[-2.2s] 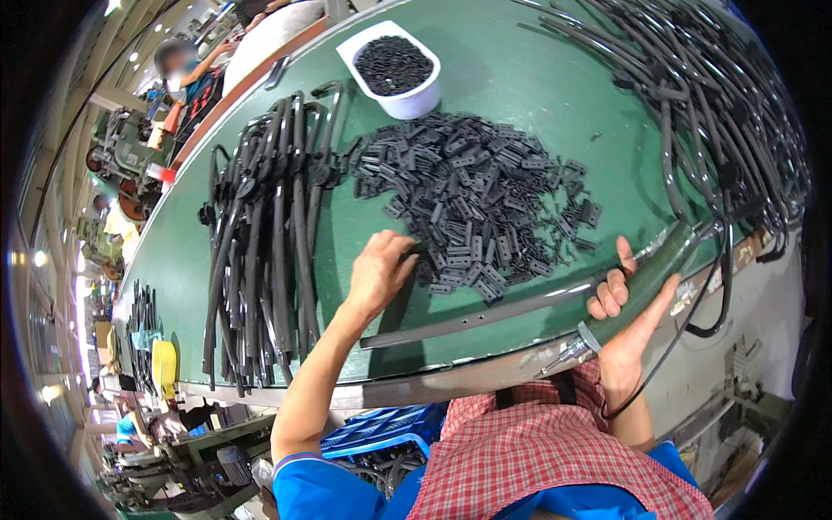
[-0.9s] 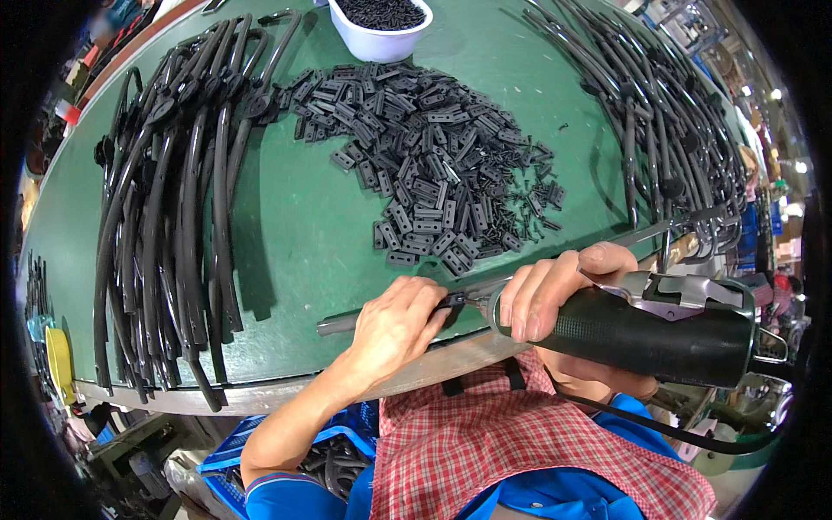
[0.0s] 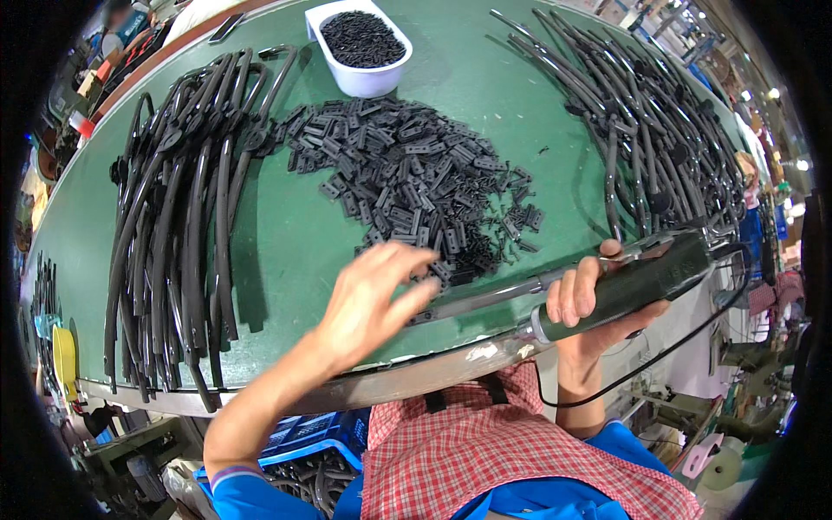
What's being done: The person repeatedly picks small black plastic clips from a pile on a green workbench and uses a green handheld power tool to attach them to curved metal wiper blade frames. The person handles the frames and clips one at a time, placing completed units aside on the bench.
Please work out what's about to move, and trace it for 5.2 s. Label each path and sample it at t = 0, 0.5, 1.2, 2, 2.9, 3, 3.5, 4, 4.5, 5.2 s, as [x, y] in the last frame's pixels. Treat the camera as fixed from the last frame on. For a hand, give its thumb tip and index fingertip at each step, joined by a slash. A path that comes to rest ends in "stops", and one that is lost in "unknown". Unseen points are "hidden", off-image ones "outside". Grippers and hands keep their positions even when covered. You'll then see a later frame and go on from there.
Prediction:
green electric screwdriver: [624, 286] [620, 295] [659, 308] [601, 337] [467, 365] [464, 362] [444, 378] [507, 348] [605, 283] [604, 321]
curved dark metal tube: [536, 283] [536, 283] [536, 283] [518, 288] [501, 294] [501, 294] [502, 297] [509, 291] [502, 297] [314, 161]
black plastic clip: [421, 317] [421, 317] [426, 322] [430, 326] [445, 330] [445, 329] [445, 332] [427, 326] [431, 324] [268, 239]
small black screw: hidden hidden [469, 294] [431, 339] [375, 323] [373, 321] [367, 322] hidden hidden hidden
left hand: [435, 286]/[437, 261] [483, 229]/[477, 223] [455, 283]/[465, 296] [412, 348]/[411, 320] [420, 350]/[418, 325] [419, 350]/[418, 325] [421, 349]/[418, 325] [415, 342]/[412, 321] [414, 348]/[418, 316] [270, 279]/[262, 239]
right hand: [668, 310]/[603, 233] [663, 310]/[603, 258] [699, 376]/[675, 215] [655, 396]/[604, 250] [503, 410]/[451, 326] [496, 412]/[450, 322] [441, 386]/[420, 357] [457, 365]/[398, 322] [656, 306]/[579, 227] [636, 330]/[585, 288]

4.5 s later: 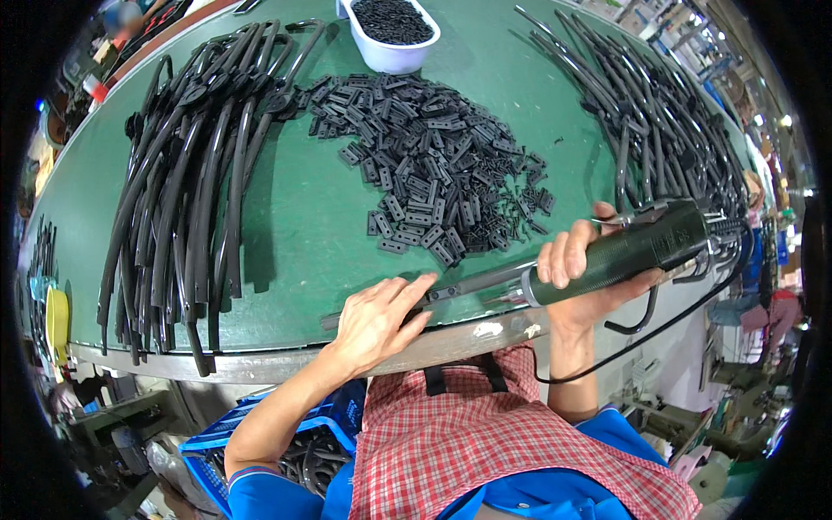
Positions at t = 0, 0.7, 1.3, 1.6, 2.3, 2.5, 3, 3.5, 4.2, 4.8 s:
green electric screwdriver: [618, 253] [611, 303] [631, 312] [643, 335] [638, 322] [637, 318] [631, 305] [600, 279] [628, 274] [661, 256]
curved dark metal tube: [514, 272] [342, 121] hidden hidden [263, 134] stops
curved dark metal tube: hidden hidden [653, 230] [653, 230] [711, 314] [650, 352] [555, 259] [537, 257] [520, 243] [520, 243]
black plastic clip: [442, 294] [291, 190] hidden hidden hidden hidden hidden hidden hidden hidden
small black screw: hidden hidden hidden hidden hidden hidden hidden hidden [501, 163] [501, 270]
left hand: [424, 315]/[431, 282] [288, 229]/[286, 188] [420, 79]/[409, 67] [646, 195]/[651, 195] [688, 279]/[696, 264] [633, 332]/[614, 310] [485, 279]/[489, 261] [497, 281]/[486, 260] [505, 169]/[495, 170] [493, 262]/[498, 261]
right hand: [665, 280]/[595, 198] [641, 315]/[593, 270] [651, 323]/[628, 284] [666, 347]/[650, 313] [694, 390]/[694, 371] [699, 403]/[698, 383] [661, 305]/[630, 268] [630, 272]/[589, 241] [657, 279]/[612, 238] [702, 309]/[665, 192]

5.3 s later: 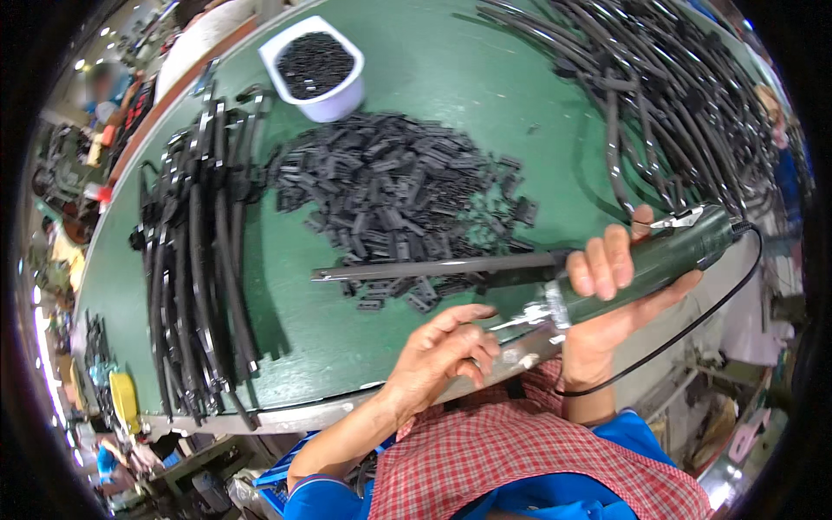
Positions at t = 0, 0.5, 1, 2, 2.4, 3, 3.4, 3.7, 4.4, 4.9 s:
green electric screwdriver: [637, 270] [640, 288] [602, 302] [582, 314] [582, 313] [605, 314] [547, 404] [509, 432] [619, 308] [629, 317]
curved dark metal tube: [507, 263] [523, 271] [544, 287] [549, 294] [549, 294] [539, 294] [548, 290] [544, 299] [552, 296] [552, 296]
black plastic clip: hidden hidden hidden hidden [502, 253] [456, 346] [442, 344] [440, 340] [466, 344] [466, 344]
small black screw: [491, 329] [488, 363] [495, 392] [503, 403] [494, 409] [462, 388] [421, 359] [438, 355] [475, 344] [475, 344]
left hand: [467, 326]/[479, 309] [359, 313]/[353, 292] [395, 351]/[389, 332] [482, 240]/[484, 226] [468, 252]/[467, 235] [456, 343]/[450, 327] [460, 345]/[455, 327] [463, 347]/[458, 329] [462, 248]/[464, 231] [495, 245]/[490, 235]
right hand: [702, 279]/[648, 209] [681, 281]/[638, 246] [650, 286]/[589, 259] [620, 301]/[555, 270] [622, 299]/[556, 269] [659, 325]/[578, 261] [544, 471]/[511, 304] [467, 399]/[441, 359] [667, 306]/[599, 272] [677, 317]/[612, 282]

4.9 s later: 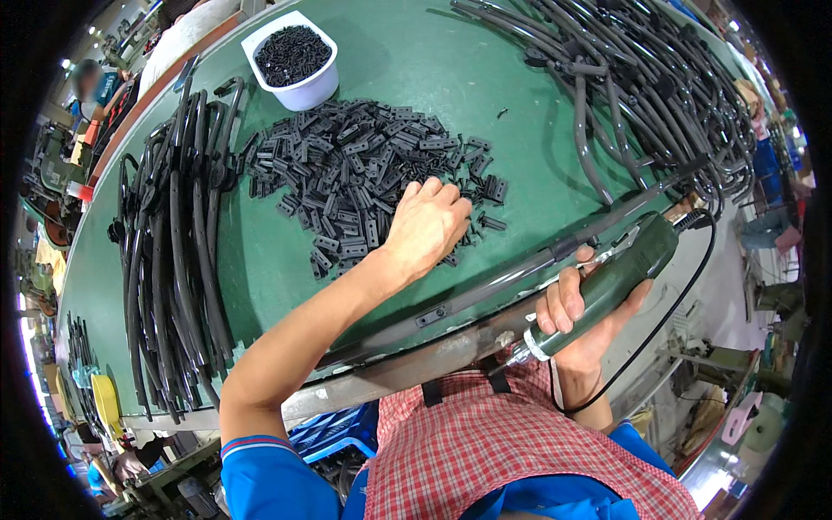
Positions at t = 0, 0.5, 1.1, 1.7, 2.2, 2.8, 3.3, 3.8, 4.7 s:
green electric screwdriver: [605, 286] [616, 254] [642, 310] [656, 326] [647, 326] [437, 366] [601, 245] [600, 218] [508, 138]
curved dark metal tube: [530, 265] [530, 265] [530, 265] [530, 265] [522, 261] [518, 266] [517, 266] [348, 157] [204, 235]
black plastic clip: [433, 315] [433, 315] [433, 315] [433, 315] [423, 307] [423, 309] [428, 305] [303, 282] hidden
small black screw: hidden [369, 279] [425, 352] [462, 369] [462, 344] [337, 318] hidden hidden hidden
left hand: [464, 225]/[458, 215] [351, 272]/[366, 269] [414, 350]/[416, 334] [448, 369]/[462, 347] [419, 320]/[419, 294] [428, 322]/[425, 295] [431, 318]/[428, 293] [308, 301]/[302, 274] [232, 324]/[206, 318]
right hand: [655, 284]/[583, 249] [699, 259]/[598, 177] [726, 336]/[664, 207] [722, 350]/[681, 236] [701, 374]/[651, 237] [427, 388]/[401, 294] [672, 262]/[575, 178] [614, 205]/[592, 190] [521, 156]/[514, 115]

